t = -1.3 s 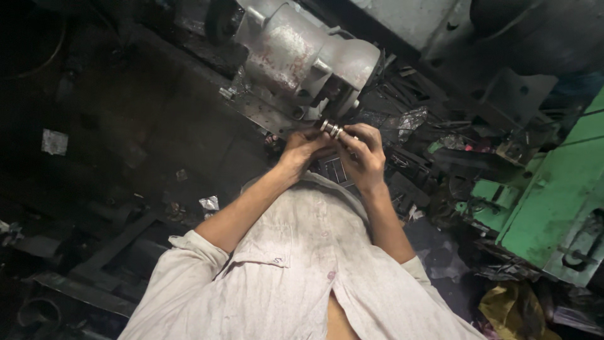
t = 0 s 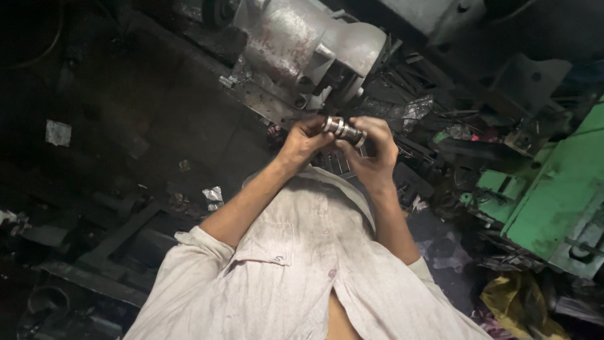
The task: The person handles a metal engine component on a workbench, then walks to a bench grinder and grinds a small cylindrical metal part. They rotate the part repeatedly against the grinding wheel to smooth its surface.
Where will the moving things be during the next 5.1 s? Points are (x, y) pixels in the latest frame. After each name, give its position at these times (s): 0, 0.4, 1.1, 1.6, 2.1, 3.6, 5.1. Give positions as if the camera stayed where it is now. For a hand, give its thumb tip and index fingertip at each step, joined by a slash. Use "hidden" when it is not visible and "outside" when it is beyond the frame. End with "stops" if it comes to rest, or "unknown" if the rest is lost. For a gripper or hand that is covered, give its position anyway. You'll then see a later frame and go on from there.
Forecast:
small metal camshaft: (344, 131) (339, 120) (340, 127) (338, 118) (338, 124) (340, 127) (336, 132)
left hand: (332, 132)/(339, 121) (329, 122)/(335, 119) (327, 128)/(334, 122) (328, 120)/(332, 119) (331, 122)/(336, 116) (332, 125)/(337, 117) (329, 129)/(340, 120)
right hand: (339, 141)/(359, 126) (338, 125)/(344, 116) (337, 136)/(351, 118) (337, 124)/(342, 117) (336, 130)/(348, 116) (336, 136)/(350, 117) (334, 139)/(343, 127)

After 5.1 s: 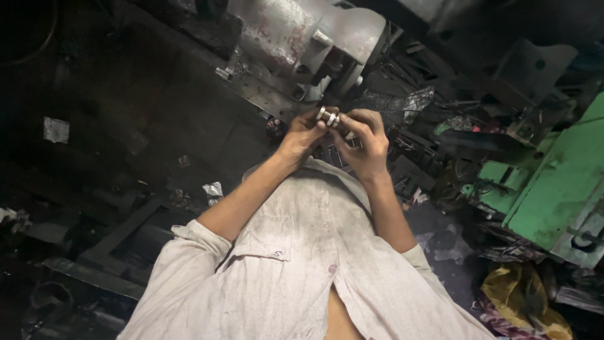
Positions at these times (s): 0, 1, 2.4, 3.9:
small metal camshaft: (335, 122) (329, 129) (329, 103) (330, 108)
left hand: (328, 119)/(339, 109) (333, 132)/(332, 114) (332, 104)/(333, 102) (334, 111)/(334, 108)
right hand: (333, 129)/(342, 116) (335, 132)/(334, 129) (344, 96)/(329, 105) (344, 101)/(331, 108)

